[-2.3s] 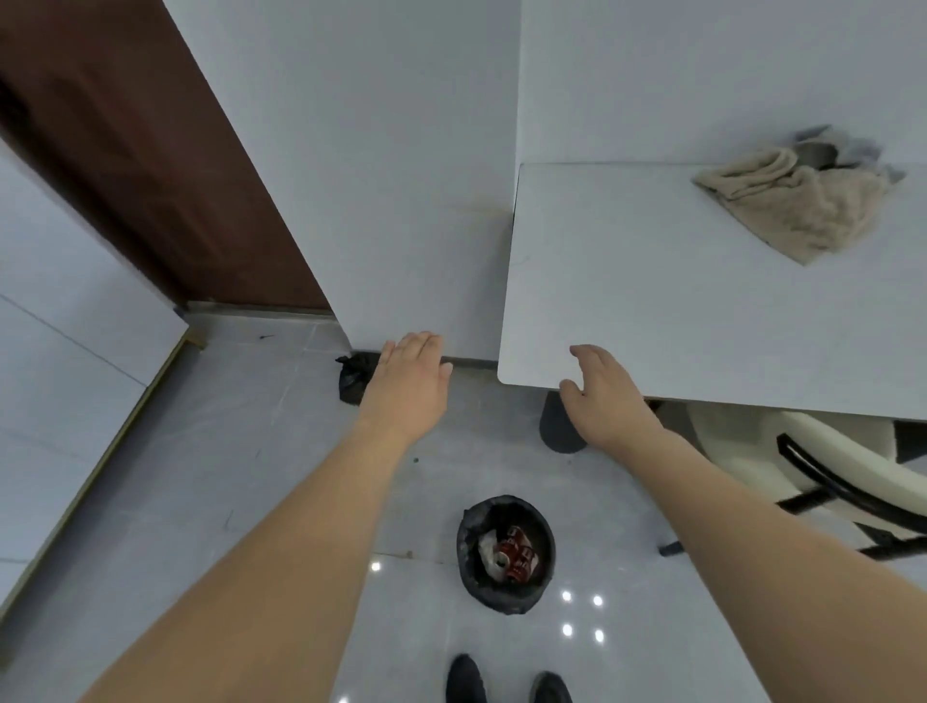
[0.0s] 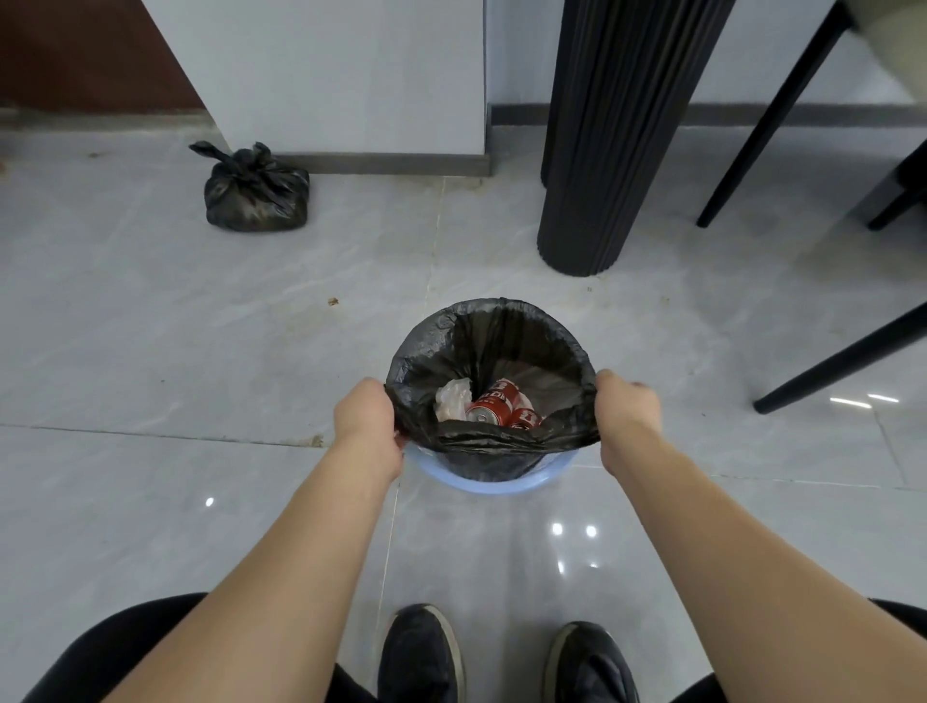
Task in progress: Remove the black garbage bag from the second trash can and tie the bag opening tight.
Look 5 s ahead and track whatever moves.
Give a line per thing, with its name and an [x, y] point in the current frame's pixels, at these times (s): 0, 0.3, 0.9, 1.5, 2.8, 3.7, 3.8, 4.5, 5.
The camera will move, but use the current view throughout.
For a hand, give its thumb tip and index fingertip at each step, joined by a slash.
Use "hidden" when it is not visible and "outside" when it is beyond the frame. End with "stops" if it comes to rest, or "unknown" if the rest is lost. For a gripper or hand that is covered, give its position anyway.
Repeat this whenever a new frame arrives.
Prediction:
black garbage bag: [492, 391] [497, 383] [781, 89] outside [801, 415] [805, 424] [777, 430] [797, 422] [814, 423]
left hand: [383, 390]/[391, 388] [401, 324]/[415, 323] [475, 46]/[495, 71] [783, 186]/[749, 184] [721, 364]/[712, 358] [691, 351]/[687, 322] [652, 379]/[640, 349] [645, 373]/[634, 374] [651, 368]/[652, 370]
right hand: [599, 383]/[600, 398] [587, 314]/[593, 315] [791, 55]/[818, 72] outside [853, 385]/[847, 379] [875, 515]/[903, 525] [894, 524]/[896, 542] [830, 474]/[844, 525] [893, 408]/[889, 394]

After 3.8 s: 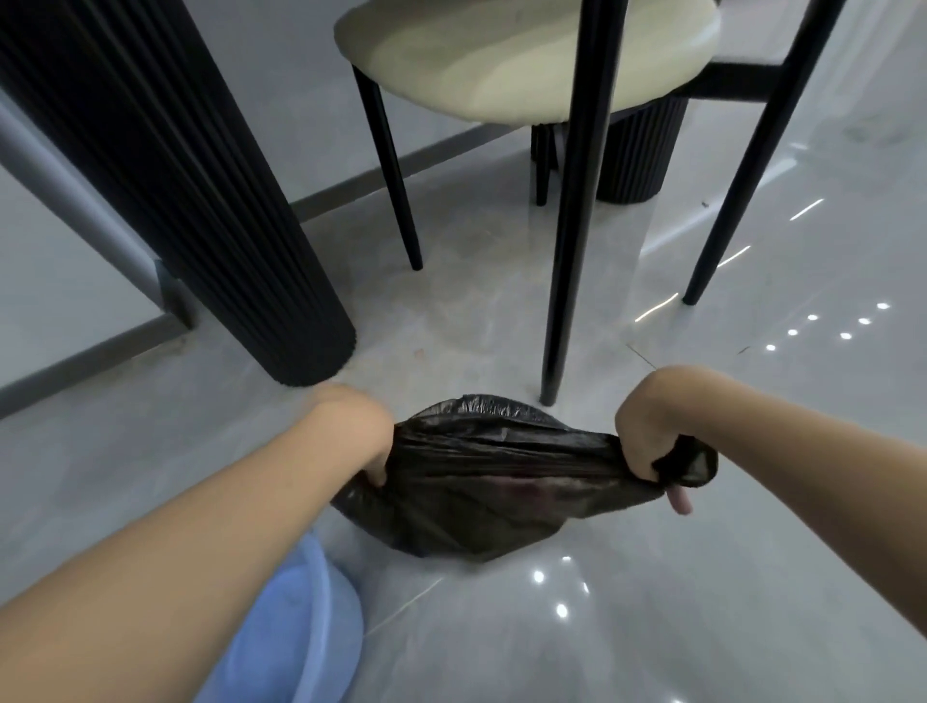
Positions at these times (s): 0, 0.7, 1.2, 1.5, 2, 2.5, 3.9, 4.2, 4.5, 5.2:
black garbage bag: [490, 478] [491, 461] [503, 454] [507, 457] [500, 474] [489, 464] [475, 510] [487, 540] [486, 531] [465, 525]
left hand: [390, 473]/[367, 445] [379, 473]/[364, 485] [390, 457]/[395, 457] [420, 550]/[430, 538] [431, 542]/[430, 526] [388, 507]/[386, 509] [404, 406]/[403, 418] [424, 435]/[441, 440] [423, 448]/[439, 454] [408, 472]/[429, 469]
right hand: [664, 475]/[677, 491] [589, 463]/[630, 510] [596, 361]/[575, 357] [566, 349]/[537, 360] [534, 358]/[523, 341] [474, 414]/[464, 394] [468, 480]/[454, 493] [474, 497]/[483, 520] [471, 500]/[489, 488] [483, 464]/[474, 451]

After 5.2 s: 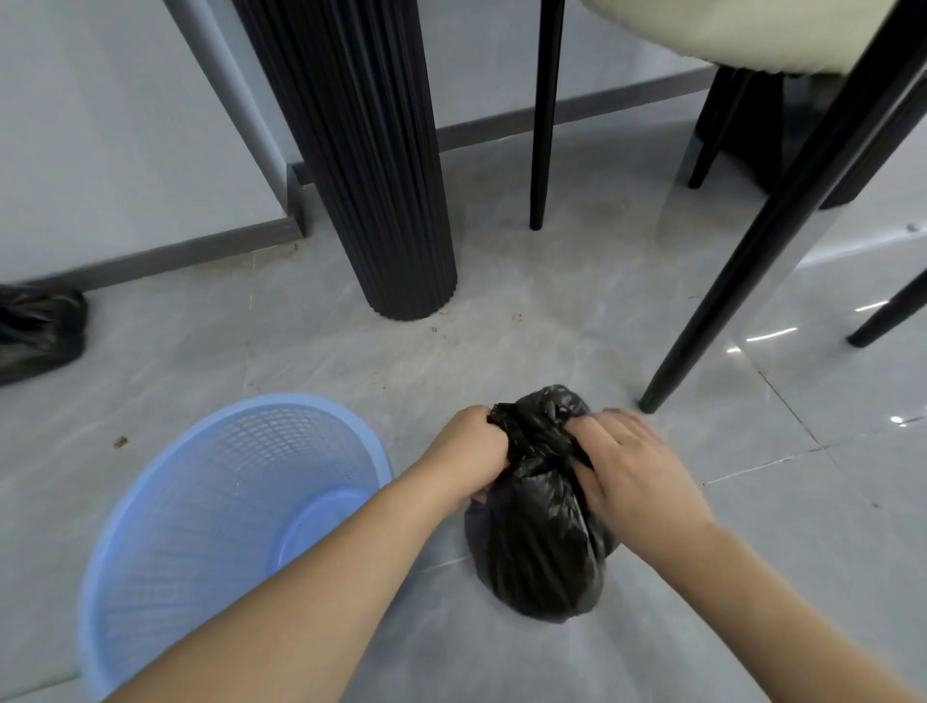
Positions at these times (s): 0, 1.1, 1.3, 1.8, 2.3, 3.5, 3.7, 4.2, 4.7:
black garbage bag: [540, 515] [558, 522] [558, 511] [567, 469] [573, 474] [558, 474] stops
left hand: [492, 440]/[513, 443] [558, 486]/[535, 458] [511, 454]/[525, 433] [535, 468]/[525, 472] [553, 442]/[557, 436] [516, 429]/[522, 432] [529, 421]/[535, 431] [506, 436]/[513, 434] [516, 441]/[527, 438]
right hand: [578, 459]/[572, 442] [570, 454]/[587, 469] [573, 455]/[567, 472] [583, 421]/[583, 439] [581, 422]/[563, 436] [586, 420]/[596, 433] [588, 421]/[594, 434] [590, 426]/[610, 440] [581, 416]/[597, 433]

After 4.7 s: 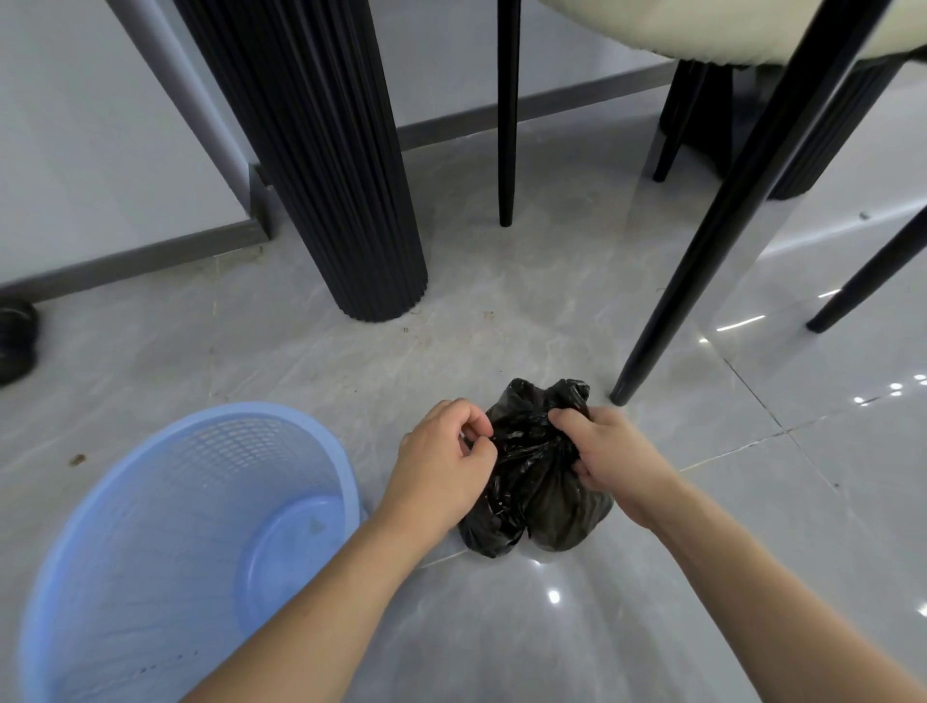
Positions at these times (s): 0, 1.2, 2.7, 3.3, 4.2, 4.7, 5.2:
black garbage bag: [533, 473] [538, 481] [543, 487] [554, 494] [533, 489] [536, 496] [568, 477]
left hand: [484, 440]/[494, 437] [518, 422]/[527, 432] [514, 419]/[531, 414] [543, 463]/[527, 436] [450, 395]/[443, 404] [465, 452]/[460, 452] [544, 484]/[527, 481]
right hand: [549, 413]/[566, 429] [564, 441]/[567, 454] [568, 435]/[586, 458] [559, 407]/[574, 432] [627, 418]/[653, 454] [582, 432]/[569, 465] [596, 396]/[570, 408]

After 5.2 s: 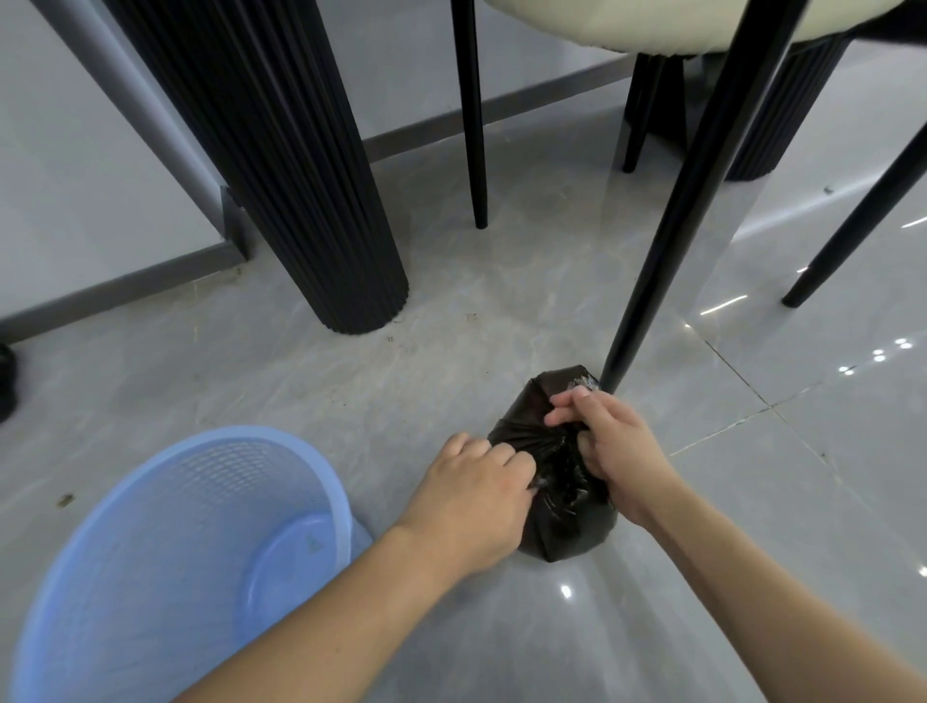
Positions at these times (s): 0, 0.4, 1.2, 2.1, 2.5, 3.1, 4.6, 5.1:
black garbage bag: [558, 471] [552, 511] [553, 461] [546, 491] [539, 488] [568, 497] [553, 481] [561, 489]
left hand: [533, 480]/[517, 479] [484, 404]/[484, 422] [502, 390]/[524, 401] [486, 404]/[494, 427] [510, 451]/[485, 417] [508, 447]/[512, 437] [571, 492]/[540, 478] [510, 469]/[488, 477]
right hand: [578, 389]/[555, 403] [543, 434]/[568, 464] [560, 465]/[590, 466] [565, 446]/[551, 432] [555, 447]/[554, 441] [562, 428]/[591, 446] [566, 420]/[567, 445] [584, 405]/[563, 383]

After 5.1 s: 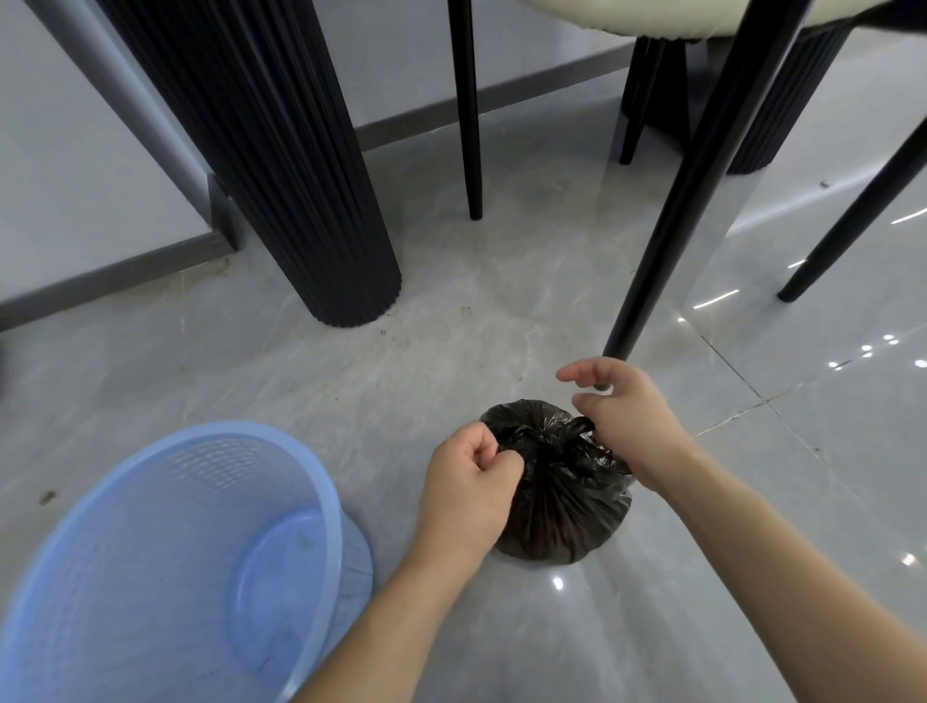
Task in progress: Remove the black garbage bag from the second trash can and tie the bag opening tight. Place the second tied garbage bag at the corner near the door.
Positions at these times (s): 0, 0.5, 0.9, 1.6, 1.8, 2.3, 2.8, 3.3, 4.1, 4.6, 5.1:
black garbage bag: [558, 486] [554, 475] [527, 464] outside hidden hidden hidden hidden outside outside outside
left hand: [507, 465]/[485, 474] [509, 470]/[484, 420] [487, 433]/[483, 449] outside unknown
right hand: [582, 400]/[560, 378] [571, 404]/[571, 377] [554, 415]/[550, 402] outside unknown

